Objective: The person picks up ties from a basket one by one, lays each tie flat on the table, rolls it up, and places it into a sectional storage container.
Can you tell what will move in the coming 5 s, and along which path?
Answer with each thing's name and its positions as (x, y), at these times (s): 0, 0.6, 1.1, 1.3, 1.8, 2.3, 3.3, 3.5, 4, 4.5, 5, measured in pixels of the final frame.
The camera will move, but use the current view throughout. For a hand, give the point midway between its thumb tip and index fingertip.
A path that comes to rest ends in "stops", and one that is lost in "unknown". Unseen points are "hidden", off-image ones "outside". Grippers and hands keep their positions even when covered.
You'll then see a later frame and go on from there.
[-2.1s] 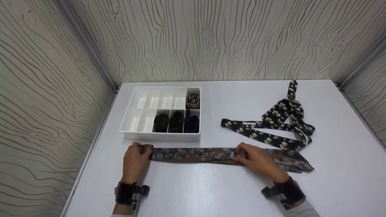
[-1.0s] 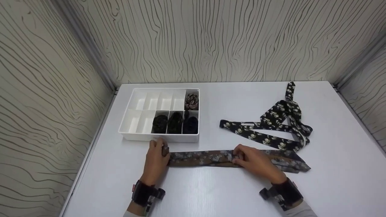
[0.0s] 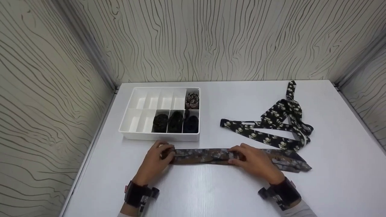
brown and gray floral tie: (224, 157) (225, 155) (242, 155) (242, 155) (242, 155) (242, 155) (244, 157) (245, 158) (244, 158) stops
left hand: (179, 155) (175, 159) (177, 158) (175, 155) (177, 160) (179, 158) (189, 162) (191, 161) (195, 162) (199, 162) (202, 164)
right hand: (234, 161) (232, 158) (206, 163) (206, 161) (200, 158) (182, 160) (191, 161) (193, 160) (197, 162) (200, 162) (203, 163)

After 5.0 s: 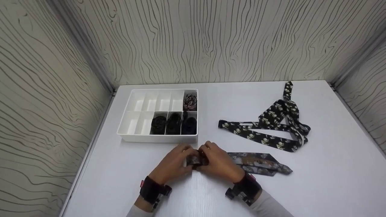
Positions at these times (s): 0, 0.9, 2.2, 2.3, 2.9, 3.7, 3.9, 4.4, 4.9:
brown and gray floral tie: (241, 162) (203, 161) (206, 165) (205, 166) (208, 165) (209, 163) (209, 165) (212, 164) (212, 161)
left hand: (201, 165) (205, 166) (210, 171) (210, 171) (212, 170) (214, 169) (214, 171) (217, 163) (215, 157)
right hand: (202, 165) (206, 167) (210, 169) (211, 169) (214, 168) (217, 169) (215, 169) (221, 170) (223, 164)

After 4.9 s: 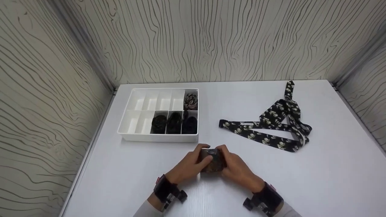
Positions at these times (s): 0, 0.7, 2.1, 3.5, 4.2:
brown and gray floral tie: (212, 161) (207, 154) (196, 136) (176, 94) (177, 96)
left hand: (216, 157) (215, 160) (202, 143) (181, 102) (182, 105)
right hand: (224, 164) (216, 159) (211, 137) (201, 135) (201, 135)

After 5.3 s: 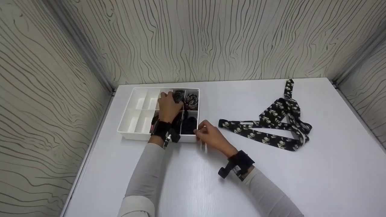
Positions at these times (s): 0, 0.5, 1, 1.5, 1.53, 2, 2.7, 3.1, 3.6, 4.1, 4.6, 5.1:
black tie with cream flowers: (279, 119) (279, 119) (279, 119) (279, 119) (279, 120) (279, 122) (270, 133) (242, 152) (236, 149) (227, 144) (227, 146) (224, 151)
left hand: (183, 103) (185, 103) (191, 109) (191, 113) (191, 114) (204, 137) (206, 154) (186, 153) (173, 152) (156, 146) (152, 152) (139, 146)
right hand: (201, 136) (201, 136) (200, 136) (220, 130) (223, 130) (233, 141) (228, 161) (245, 157) (261, 154) (275, 148) (280, 154) (287, 155)

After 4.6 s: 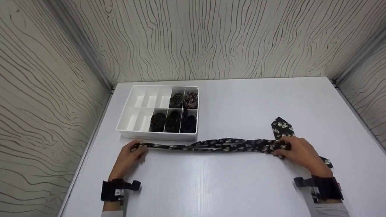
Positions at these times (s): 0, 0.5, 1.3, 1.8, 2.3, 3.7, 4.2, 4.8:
black tie with cream flowers: (226, 145) (223, 150) (223, 151) (227, 150) (230, 150) (235, 150) stops
left hand: (151, 150) (138, 145) (138, 150) (139, 152) (145, 150) (162, 151) (172, 149) (181, 150)
right hand: (279, 153) (286, 154) (291, 152) (274, 146) (249, 153) stops

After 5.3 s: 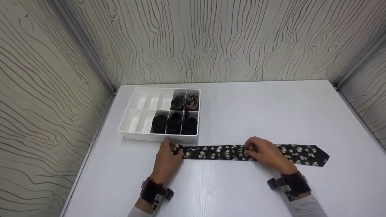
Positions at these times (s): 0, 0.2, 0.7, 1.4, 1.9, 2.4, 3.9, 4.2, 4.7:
black tie with cream flowers: (240, 153) (240, 153) (265, 152) (256, 153) (257, 153) (257, 154) (253, 155) stops
left hand: (184, 152) (186, 154) (194, 154) (202, 155) (201, 160) (202, 163) (209, 167) stops
right hand: (250, 155) (249, 155) (236, 159) (206, 163) (205, 161) (205, 163) (209, 167) stops

